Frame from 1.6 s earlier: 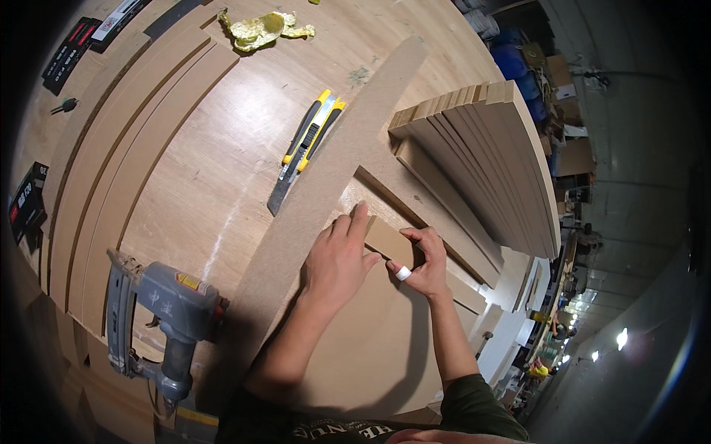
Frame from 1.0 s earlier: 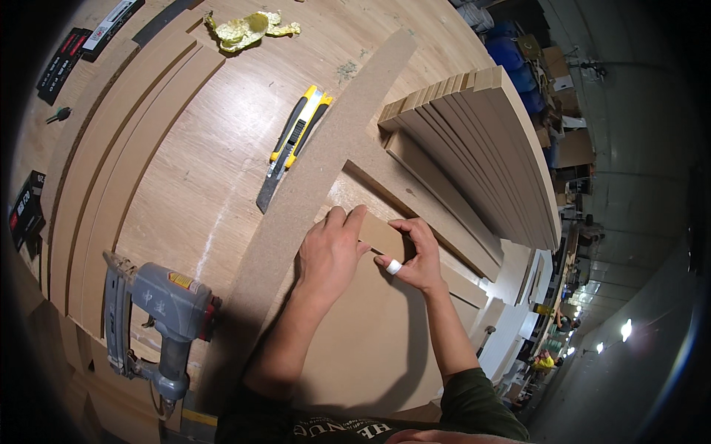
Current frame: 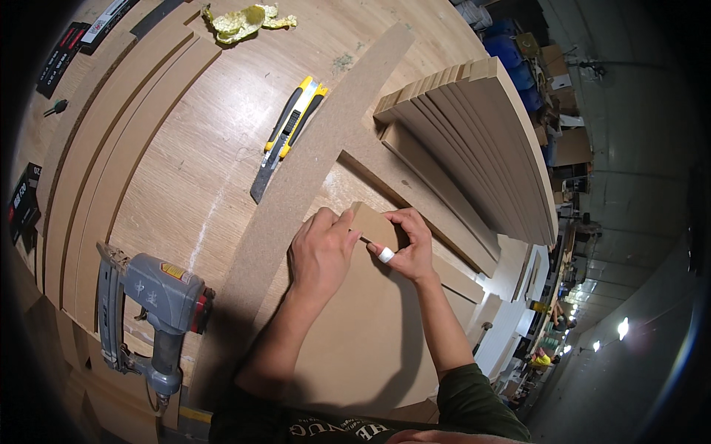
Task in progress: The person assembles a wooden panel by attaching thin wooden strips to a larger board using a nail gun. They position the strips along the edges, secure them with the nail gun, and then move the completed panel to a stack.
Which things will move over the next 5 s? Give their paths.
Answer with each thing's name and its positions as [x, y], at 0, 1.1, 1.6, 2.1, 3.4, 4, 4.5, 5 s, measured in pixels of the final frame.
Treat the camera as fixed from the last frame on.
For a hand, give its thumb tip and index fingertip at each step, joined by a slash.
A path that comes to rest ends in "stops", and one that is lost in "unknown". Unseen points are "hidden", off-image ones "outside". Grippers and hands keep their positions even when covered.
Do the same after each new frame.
gray pneumatic nail gun: [161, 309] [161, 309] [161, 309] [144, 283] [377, 211] [365, 236] [354, 366] [354, 366]
thin MDF strip: [444, 272] [444, 273] [443, 272] [434, 267] [421, 261] [421, 258] [418, 256] [430, 261]
left hand: [356, 237]/[348, 213] [352, 235]/[347, 217] [276, 312]/[264, 285] [162, 317]/[112, 280] [371, 238]/[358, 233] [362, 269]/[341, 264] [351, 374]/[341, 339] [379, 254]/[398, 220]
right hand: [368, 246]/[383, 217] [371, 242]/[382, 215] [369, 240]/[381, 215] [362, 236]/[369, 211] [353, 235]/[363, 206] [351, 234]/[360, 207] [373, 244]/[381, 216] [453, 289]/[462, 272]

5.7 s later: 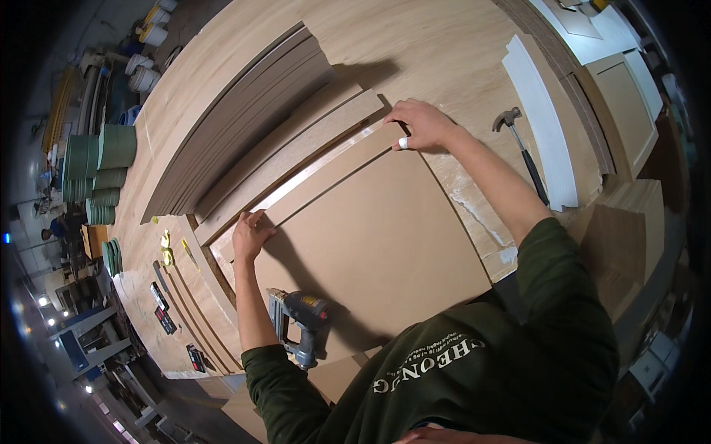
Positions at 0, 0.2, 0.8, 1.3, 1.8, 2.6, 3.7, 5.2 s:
gray pneumatic nail gun: [304, 317] [304, 317] [304, 317] [304, 317] [304, 317] [304, 317] [295, 313] [365, 141]
thin MDF strip: [317, 185] [316, 183] [316, 180] [319, 179] [309, 179] [297, 187] [315, 183] [339, 173]
left hand: [273, 233]/[261, 211] [272, 233]/[260, 211] [313, 199]/[299, 180] [301, 205]/[290, 186] [288, 208]/[275, 189] [232, 251]/[211, 235] [304, 318]/[278, 308] [356, 152]/[354, 154]
right hand: [397, 146]/[390, 123] [396, 145]/[388, 123] [394, 146]/[385, 122] [382, 146]/[373, 127] [377, 134]/[374, 121] [372, 131]/[368, 121] [388, 129]/[391, 131] [390, 129]/[389, 130]

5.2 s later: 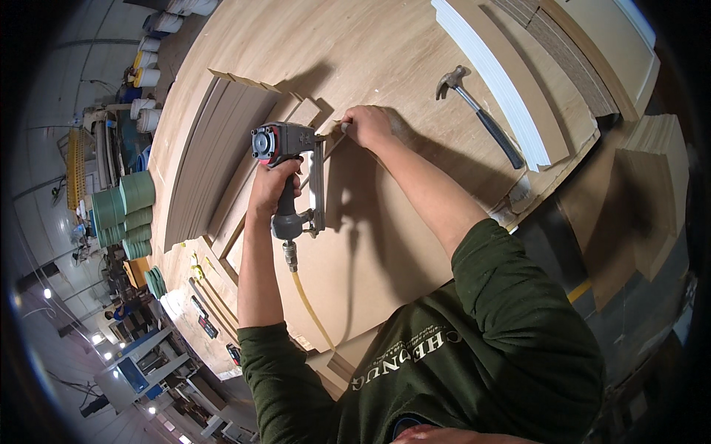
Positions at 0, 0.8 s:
gray pneumatic nail gun: [287, 158] [249, 208]
left hand: [297, 163]/[299, 164] [267, 207]/[270, 205]

